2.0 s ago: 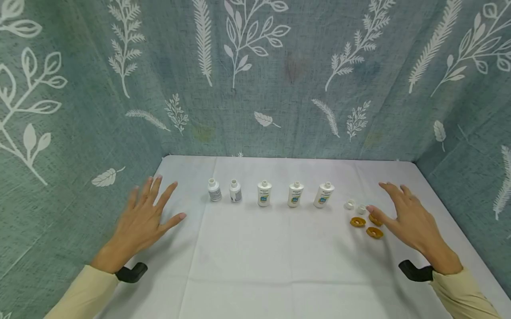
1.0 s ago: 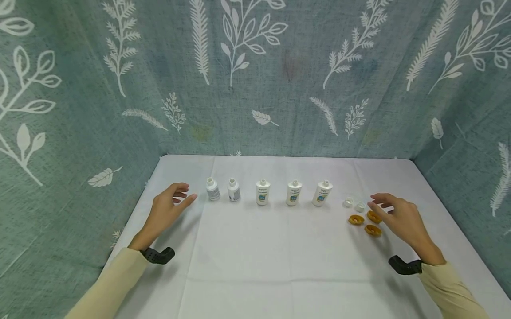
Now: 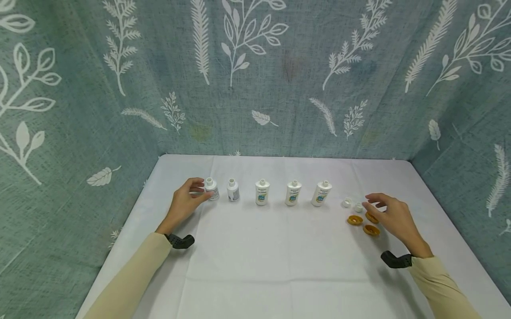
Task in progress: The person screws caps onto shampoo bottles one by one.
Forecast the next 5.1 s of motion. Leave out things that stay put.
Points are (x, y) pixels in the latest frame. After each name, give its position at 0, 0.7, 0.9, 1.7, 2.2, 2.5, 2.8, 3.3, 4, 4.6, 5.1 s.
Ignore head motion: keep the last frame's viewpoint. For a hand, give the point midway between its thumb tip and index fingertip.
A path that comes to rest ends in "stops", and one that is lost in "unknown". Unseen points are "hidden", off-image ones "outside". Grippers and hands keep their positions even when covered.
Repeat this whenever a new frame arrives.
small white bottle: (212, 190) (212, 188) (210, 189) (216, 208) (242, 224) (253, 228) (262, 227) (271, 227) stops
left hand: (199, 186) (203, 185) (203, 186) (208, 205) (234, 222) (246, 227) (255, 227) (264, 228) stops
right hand: (355, 201) (346, 201) (340, 202) (293, 216) (260, 224) (252, 227) (256, 226) (264, 226) (269, 227) (310, 214) (335, 202)

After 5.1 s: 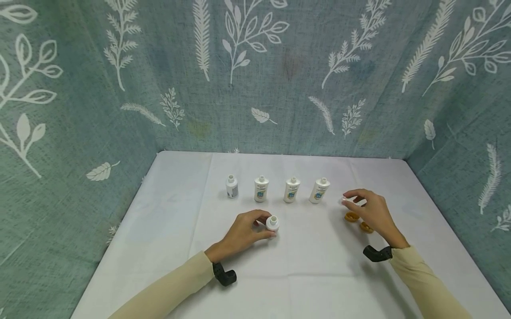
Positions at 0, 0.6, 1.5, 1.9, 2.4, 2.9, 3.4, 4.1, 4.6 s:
white screw cap: (343, 199) (343, 199) (345, 197) (346, 198) (339, 202) (326, 205) (298, 210) (285, 212) (279, 214)
right hand: (333, 199) (333, 199) (332, 198) (333, 198) (324, 201) (310, 204) (285, 210) (271, 214) (266, 216)

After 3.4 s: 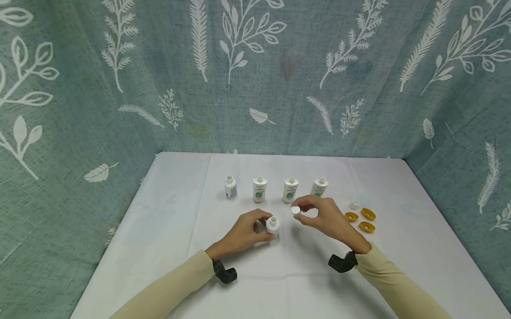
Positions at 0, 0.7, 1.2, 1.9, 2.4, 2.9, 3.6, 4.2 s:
white screw cap: (295, 210) (282, 213) (276, 215) (274, 218) stops
right hand: (283, 210) (269, 214) (264, 217) (262, 220) stops

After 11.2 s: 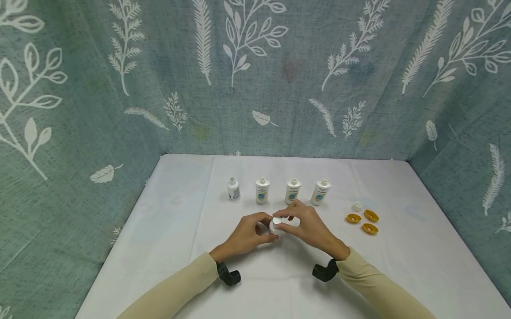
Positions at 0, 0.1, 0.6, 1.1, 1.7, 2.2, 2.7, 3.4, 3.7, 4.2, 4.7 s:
small white bottle: (275, 228) (275, 228) (276, 227) (276, 228) (276, 228) (276, 227) (276, 227) (276, 227) (276, 226) (269, 222) (242, 212)
white screw cap: (277, 221) (277, 220) (277, 220) (277, 220) (278, 220) (278, 220) (277, 220) (277, 219) (277, 219) (269, 214) (242, 204)
left hand: (268, 230) (268, 231) (268, 230) (268, 231) (268, 231) (268, 231) (269, 231) (268, 229) (268, 230) (260, 225) (234, 215)
right hand: (265, 222) (265, 222) (266, 221) (265, 222) (266, 221) (266, 221) (266, 222) (267, 222) (269, 225) (260, 220) (235, 209)

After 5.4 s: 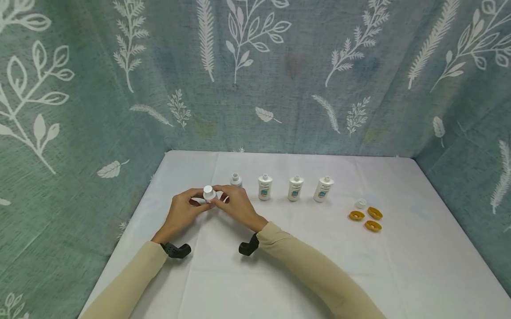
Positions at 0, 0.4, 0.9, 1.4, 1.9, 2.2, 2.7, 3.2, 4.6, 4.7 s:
small white bottle: (210, 196) (203, 189) stops
white screw cap: (208, 190) (201, 182) (199, 179) stops
left hand: (202, 198) (194, 190) (192, 189) (192, 190) (193, 204) (208, 202) (220, 192) (224, 186) stops
right hand: (203, 194) (195, 186) (193, 184) (194, 184) (207, 180) (215, 178) (223, 179) (227, 178) (225, 183) (225, 184)

